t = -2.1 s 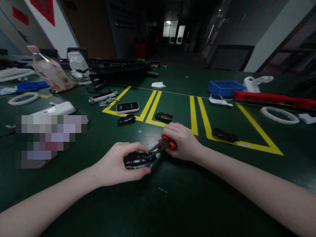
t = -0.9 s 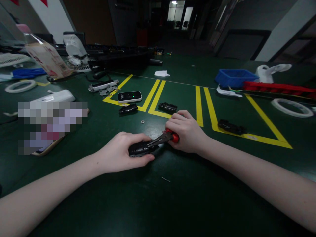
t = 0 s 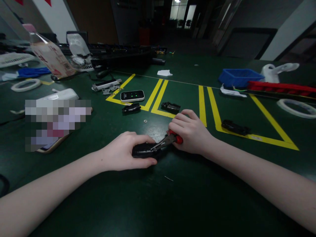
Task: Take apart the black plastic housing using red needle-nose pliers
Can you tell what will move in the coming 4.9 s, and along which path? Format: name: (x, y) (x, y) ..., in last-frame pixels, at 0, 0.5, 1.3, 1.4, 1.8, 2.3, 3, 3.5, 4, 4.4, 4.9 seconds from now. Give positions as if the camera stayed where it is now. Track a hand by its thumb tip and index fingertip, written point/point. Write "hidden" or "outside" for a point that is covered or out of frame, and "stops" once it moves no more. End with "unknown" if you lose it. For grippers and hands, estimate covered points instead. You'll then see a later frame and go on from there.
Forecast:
black plastic housing: (147, 151) (145, 148) (146, 145) (145, 145) (147, 147) (145, 145) (143, 146) (143, 146) (143, 146) (143, 144) (143, 142)
red needle-nose pliers: (170, 139) (170, 137) (171, 135) (171, 135) (171, 137) (172, 133) (171, 134) (171, 135) (172, 136) (171, 134) (174, 133)
left hand: (156, 161)/(157, 148) (155, 158)/(157, 148) (155, 155)/(153, 145) (155, 156)/(154, 145) (156, 158)/(156, 144) (156, 155)/(155, 145) (155, 155)/(154, 145) (155, 154)/(154, 144) (154, 155)/(155, 148) (154, 150)/(150, 140) (154, 152)/(155, 144)
right hand: (170, 134)/(170, 134) (171, 133)/(172, 133) (171, 132)/(172, 131) (171, 131)/(172, 131) (171, 131)/(172, 131) (171, 130)/(170, 126) (170, 131)/(172, 129) stops

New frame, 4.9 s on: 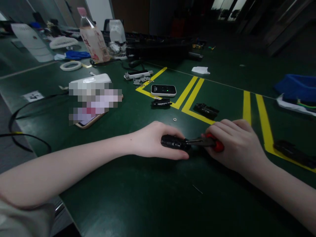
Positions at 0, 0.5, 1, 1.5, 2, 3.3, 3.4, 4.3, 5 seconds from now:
left hand: (189, 159)/(187, 149) (189, 153)/(189, 136) (190, 159)/(189, 143) (190, 159)/(187, 144) (188, 163)/(186, 145) (190, 160)/(186, 144) (190, 159)/(186, 144) (189, 157)/(185, 143) (185, 154)/(188, 137)
right hand: (207, 138)/(208, 138) (204, 135)/(207, 132) (204, 136)/(206, 131) (203, 138)/(206, 136) (205, 140)/(207, 139) stops

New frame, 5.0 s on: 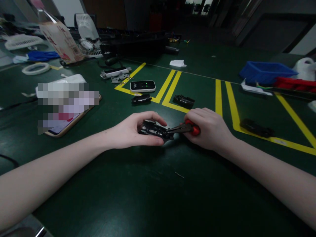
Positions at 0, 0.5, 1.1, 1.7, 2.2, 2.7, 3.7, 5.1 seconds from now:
black plastic housing: (155, 130) (157, 137) (156, 138) (156, 138) (158, 137) (157, 136) (158, 138) (156, 136)
left hand: (164, 143)/(167, 127) (166, 150)/(172, 137) (168, 153)/(171, 137) (168, 152)/(170, 137) (169, 148)/(169, 134) stops

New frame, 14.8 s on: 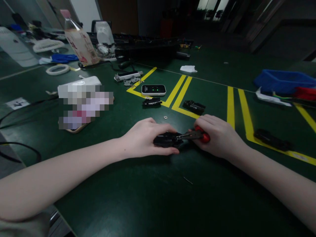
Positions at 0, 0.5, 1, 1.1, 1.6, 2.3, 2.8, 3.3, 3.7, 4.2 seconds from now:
left hand: (178, 152)/(178, 136) (180, 153)/(178, 139) (179, 153)/(178, 138) (179, 153)/(180, 136) (178, 158)/(179, 143) (179, 153)/(175, 137) stops

